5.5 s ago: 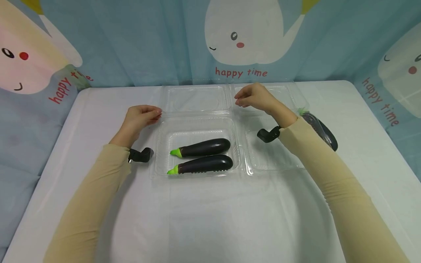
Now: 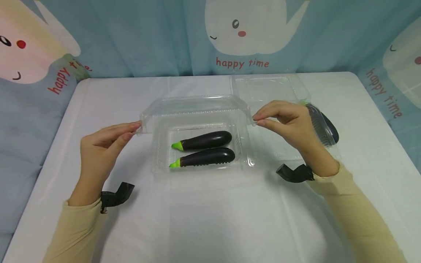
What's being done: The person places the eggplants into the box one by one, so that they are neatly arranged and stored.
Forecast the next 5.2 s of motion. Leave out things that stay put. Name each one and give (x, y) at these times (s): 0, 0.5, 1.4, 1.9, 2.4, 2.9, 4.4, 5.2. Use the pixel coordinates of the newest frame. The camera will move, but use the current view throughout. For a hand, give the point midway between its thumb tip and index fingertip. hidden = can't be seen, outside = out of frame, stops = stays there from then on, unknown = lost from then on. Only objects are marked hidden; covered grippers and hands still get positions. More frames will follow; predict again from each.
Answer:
left hand: (128, 129) (138, 152) (144, 166) (146, 167) (154, 169) (153, 167) (237, 185) (263, 171)
right hand: (253, 121) (253, 144) (248, 157) (247, 157) (247, 157) (246, 157) (297, 119) (349, 108)

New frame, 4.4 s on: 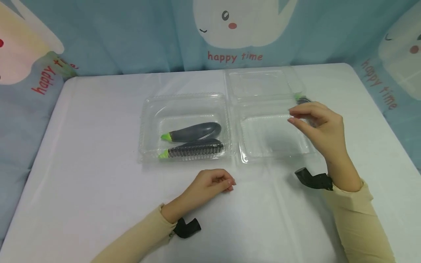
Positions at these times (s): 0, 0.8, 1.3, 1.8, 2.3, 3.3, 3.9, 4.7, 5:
dark purple eggplant with green stem: (305, 102) (305, 102) (305, 102) (328, 112) (330, 113) (346, 107) (349, 102) (324, 108) (314, 112)
left hand: (230, 185) (256, 169) stops
right hand: (289, 117) (343, 103) (330, 114) (321, 116) (322, 118) (343, 114) (347, 111) (326, 115) (318, 119)

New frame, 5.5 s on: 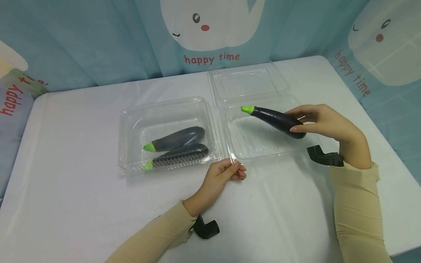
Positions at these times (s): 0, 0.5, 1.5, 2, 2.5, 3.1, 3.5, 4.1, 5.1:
dark purple eggplant with green stem: (276, 121) (271, 132) (268, 144) stops
right hand: (286, 123) (279, 132) (277, 142) (276, 141) (281, 130) (297, 110) (300, 89) (290, 80) (283, 81)

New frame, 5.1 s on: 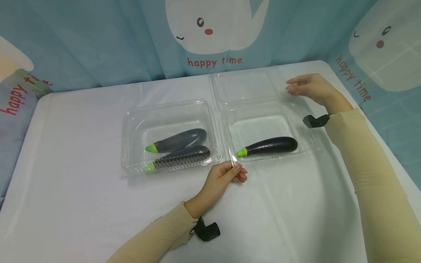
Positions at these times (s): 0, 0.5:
right hand: (285, 85) (293, 78)

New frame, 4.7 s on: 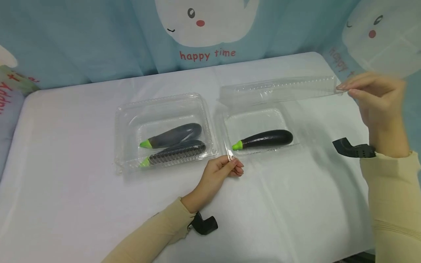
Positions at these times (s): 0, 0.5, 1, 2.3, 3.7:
right hand: (349, 90) (339, 124) (320, 137) (317, 136) unknown

